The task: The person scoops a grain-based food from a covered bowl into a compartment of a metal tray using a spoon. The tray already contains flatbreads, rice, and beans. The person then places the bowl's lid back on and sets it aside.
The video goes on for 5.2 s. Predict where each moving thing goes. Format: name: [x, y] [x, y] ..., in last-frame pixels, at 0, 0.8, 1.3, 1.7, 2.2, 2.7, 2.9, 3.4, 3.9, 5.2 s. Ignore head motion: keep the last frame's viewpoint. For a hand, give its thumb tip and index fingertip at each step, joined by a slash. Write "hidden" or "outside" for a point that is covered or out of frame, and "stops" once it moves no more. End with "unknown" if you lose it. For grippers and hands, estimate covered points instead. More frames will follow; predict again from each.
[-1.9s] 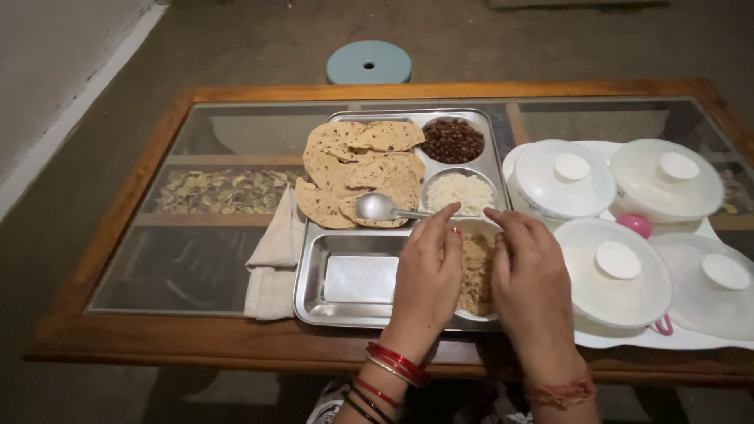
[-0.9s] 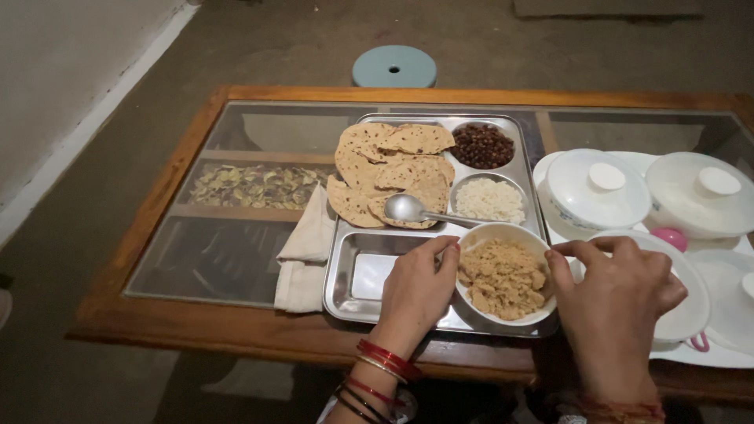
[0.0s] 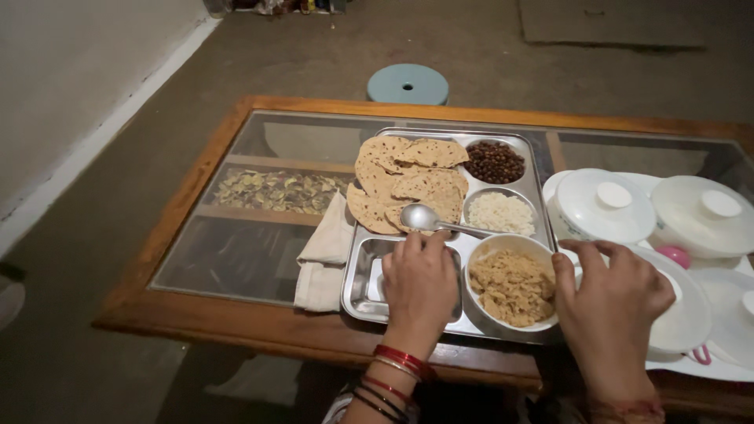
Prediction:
steel spoon: [454, 226] [475, 243] [481, 241] [486, 228] [499, 213] [547, 219] [604, 233] [583, 283] [587, 299] [577, 303]
left hand: [449, 251]/[446, 234] [468, 245]/[458, 225] [474, 242]/[469, 229] [473, 241]/[470, 226] [473, 228]/[470, 215] [463, 211]/[462, 208] [456, 221]/[470, 202] [505, 276]/[504, 241] [525, 291]/[491, 230] [524, 365]/[505, 237]
right hand: [561, 262]/[571, 255] [539, 237]/[538, 241] [535, 236]/[536, 239] [525, 224]/[533, 224] [534, 209]/[530, 201] [585, 214]/[580, 207] [664, 232]/[663, 227] [632, 285]/[628, 287] [626, 323]/[609, 323] [617, 326]/[603, 328]

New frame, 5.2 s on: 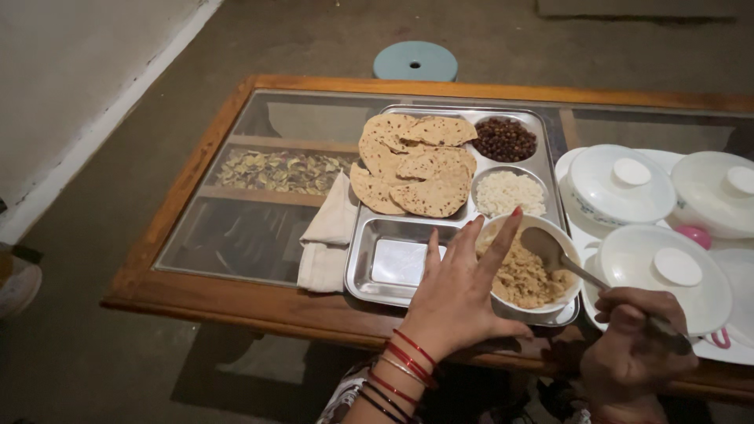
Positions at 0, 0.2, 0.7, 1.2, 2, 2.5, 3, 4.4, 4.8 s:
white bowl of tan grain food: [528, 266] [528, 265] [527, 259] [526, 254] [522, 250] [521, 249] [524, 249] stops
left hand: [531, 343]/[513, 211] [521, 346]/[519, 219] [522, 337]/[521, 214] [522, 328]/[519, 210] [431, 248]/[398, 203] [432, 248]/[401, 204] [431, 242]/[399, 198] [553, 351]/[541, 342] outside/[600, 402]
right hand: [629, 303]/[615, 307] [634, 303]/[619, 304] [638, 294]/[620, 297] [636, 296]/[616, 300] [634, 298]/[614, 299] [629, 299]/[611, 295] [635, 300]/[615, 297] [624, 297]/[609, 294] [620, 291]/[608, 287]

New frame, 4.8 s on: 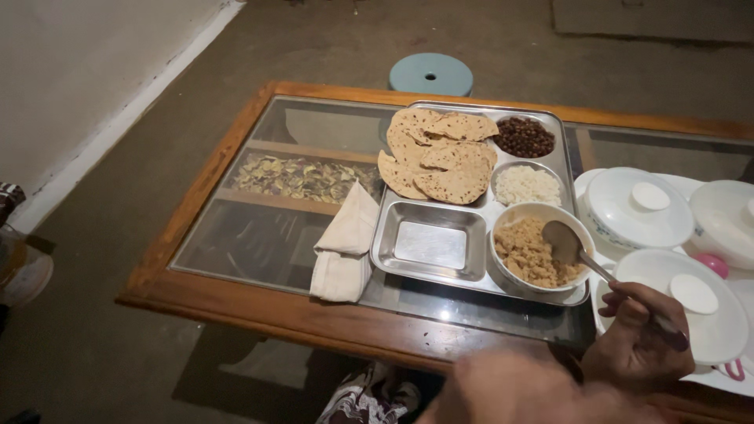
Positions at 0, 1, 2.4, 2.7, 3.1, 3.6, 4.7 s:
steel spoon: [601, 271] [576, 276] [567, 269] [597, 272] [613, 279] [598, 280] [611, 268]
left hand: outside/[620, 396] [550, 292]/[485, 222] stops
right hand: [637, 295]/[624, 292] [599, 302]/[586, 300] [583, 298]/[579, 286] [634, 299]/[619, 294] [650, 305]/[629, 300] [617, 307]/[603, 307] [633, 285]/[616, 286]

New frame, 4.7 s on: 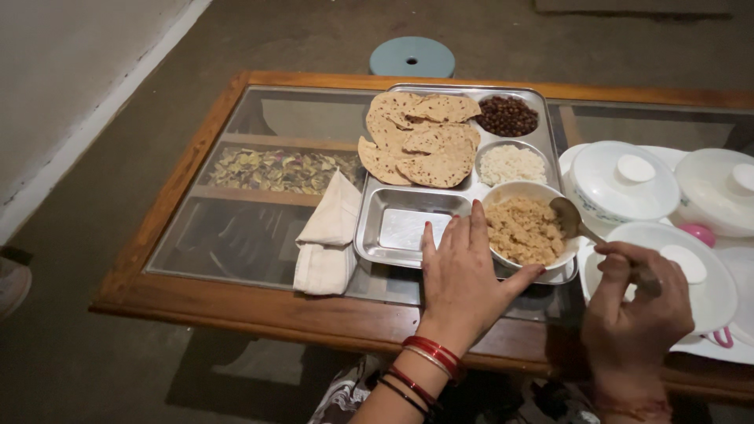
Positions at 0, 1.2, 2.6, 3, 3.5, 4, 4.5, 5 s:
steel spoon: [596, 239] [612, 245] [627, 239] stops
left hand: [539, 270]/[470, 205] [476, 269]/[447, 213] [425, 236]/[412, 195] [409, 234]/[391, 190] [408, 235]/[381, 191] [402, 234]/[378, 191] [409, 235]/[381, 191] [409, 236]/[380, 192]
right hand: [619, 255]/[603, 257] [661, 258]/[627, 250] [705, 245]/[650, 248] [703, 241]/[648, 243] [717, 239]/[651, 242] stops

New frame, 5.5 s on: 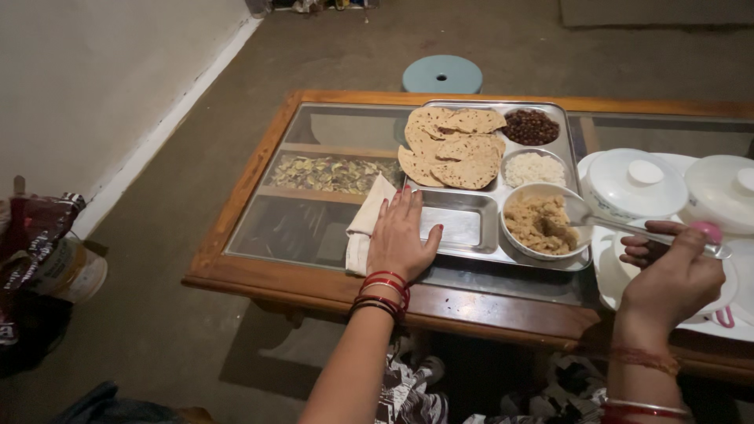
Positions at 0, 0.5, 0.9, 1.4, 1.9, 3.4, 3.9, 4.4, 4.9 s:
steel spoon: [634, 231] [564, 220] [511, 225] [483, 233] [501, 224] [595, 225] [616, 239] [615, 243] [621, 245]
left hand: [439, 227]/[415, 189] [418, 223]/[413, 189] [416, 224]/[413, 189] [416, 226]/[413, 189] [420, 222]/[413, 190] [449, 234]/[411, 187] stops
right hand: [701, 233]/[649, 233] [626, 215]/[583, 217] [535, 220]/[520, 219] [484, 242]/[483, 232] [520, 232]/[511, 225] [607, 235]/[600, 226] [656, 230]/[624, 235] [659, 237]/[626, 238] [677, 249]/[637, 245]

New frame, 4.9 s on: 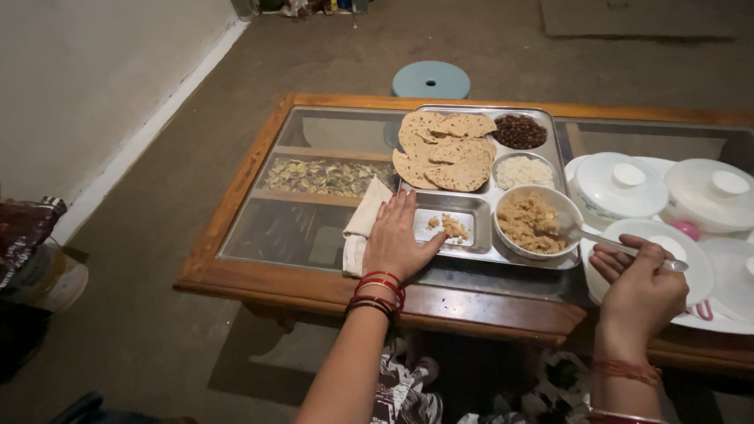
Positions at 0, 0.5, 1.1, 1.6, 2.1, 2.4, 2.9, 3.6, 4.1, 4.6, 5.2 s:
steel spoon: [608, 241] [601, 242] [603, 252] [605, 252] [597, 248] [598, 246] [597, 243] [543, 222] [505, 221] [480, 222] [493, 220]
left hand: [443, 234]/[408, 190] [442, 245]/[409, 192] [436, 244]/[409, 193] [438, 246]/[407, 192] [437, 249]/[405, 192] [438, 248]/[404, 191] [436, 248]/[403, 191] stops
right hand: [660, 244]/[623, 241] [657, 247]/[619, 241] [654, 259]/[617, 253] [654, 259]/[619, 252] [650, 257]/[616, 250] [653, 255]/[616, 247] [651, 249]/[615, 242] [594, 223]/[563, 220] [531, 220]/[516, 219] [487, 233]/[483, 221] [504, 233]/[499, 222]

